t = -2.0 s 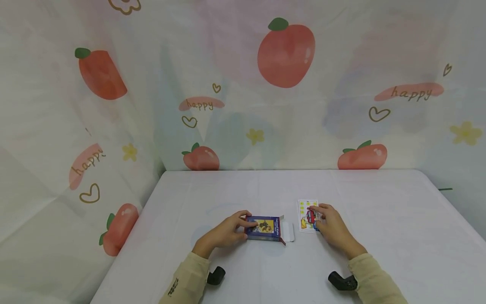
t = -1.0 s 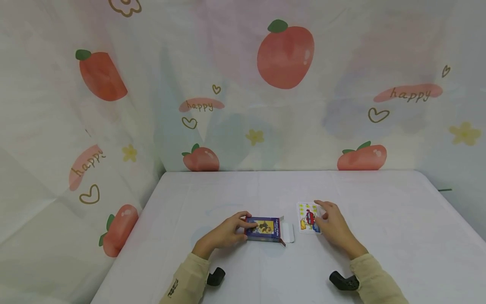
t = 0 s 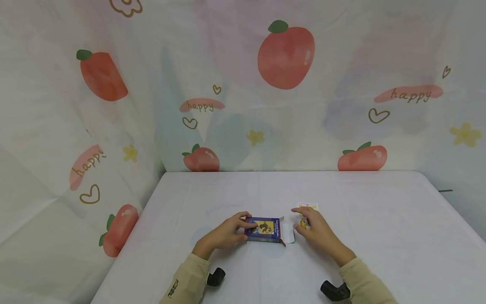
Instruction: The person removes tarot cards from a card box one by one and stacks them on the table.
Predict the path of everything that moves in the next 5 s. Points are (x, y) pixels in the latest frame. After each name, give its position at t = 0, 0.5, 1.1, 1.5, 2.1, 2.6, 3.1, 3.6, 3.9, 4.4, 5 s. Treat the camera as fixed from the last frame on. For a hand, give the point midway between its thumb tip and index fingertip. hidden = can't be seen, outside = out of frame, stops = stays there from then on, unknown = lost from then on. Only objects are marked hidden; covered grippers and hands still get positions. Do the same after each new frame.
right hand: (301, 217) (292, 230) (287, 231) (288, 231) (289, 233) (290, 234) (293, 234) (296, 231) (299, 231) (303, 230) (304, 228)

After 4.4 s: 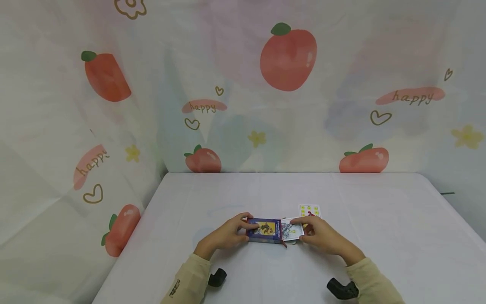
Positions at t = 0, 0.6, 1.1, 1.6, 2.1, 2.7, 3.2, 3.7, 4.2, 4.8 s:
white tarot card with blue-gray figure: (289, 230) (292, 228) (296, 225) (295, 225) (296, 225) (301, 220) (303, 213) (304, 211) (308, 210) (310, 211)
right hand: (304, 232) (305, 229) (310, 222) (309, 220) (308, 220) (314, 213) (319, 205) (320, 201) (323, 201) (326, 200)

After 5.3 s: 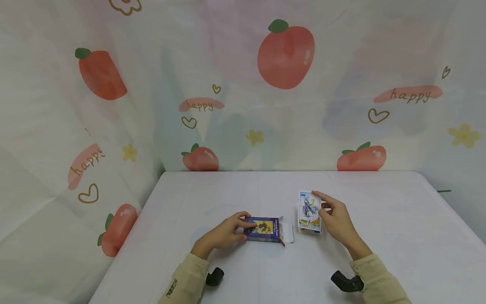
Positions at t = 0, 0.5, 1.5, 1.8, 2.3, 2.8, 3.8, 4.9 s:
right hand: (325, 200) (325, 204) (326, 206) (326, 209) (325, 212) stops

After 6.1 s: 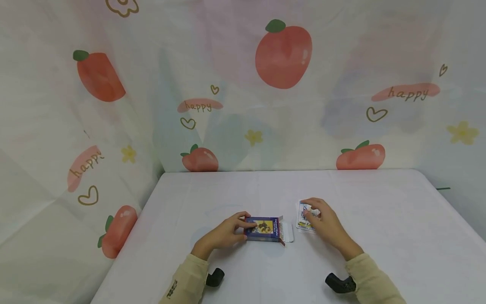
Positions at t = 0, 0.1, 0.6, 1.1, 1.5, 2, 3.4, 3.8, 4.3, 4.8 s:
right hand: (310, 206) (308, 207) (300, 216) (294, 222) (289, 226) (287, 228) (290, 232) stops

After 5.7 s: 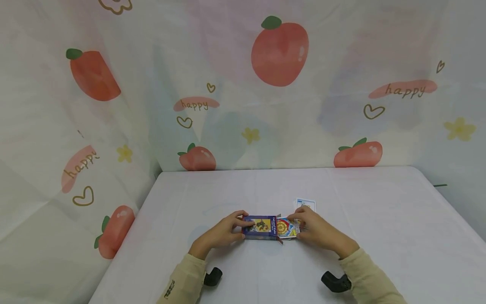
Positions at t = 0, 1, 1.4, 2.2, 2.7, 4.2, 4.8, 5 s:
colorful tarot card with wheel design: (284, 227) (298, 220) (299, 217) (304, 201) (305, 192) (312, 200) (310, 201) (308, 205)
right hand: (300, 227) (314, 217) (316, 213) (324, 194) (324, 190) (323, 191) (322, 196) (320, 200)

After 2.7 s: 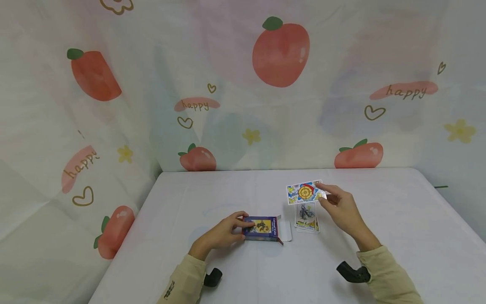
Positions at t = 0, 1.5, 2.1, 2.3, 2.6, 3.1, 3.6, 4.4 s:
colorful tarot card with wheel design: (306, 193) (313, 201) (311, 202) (309, 205) (309, 207) (306, 208) stops
right hand: (325, 191) (324, 192) (322, 197) (321, 201) (321, 203) (320, 204) (320, 208) (318, 209)

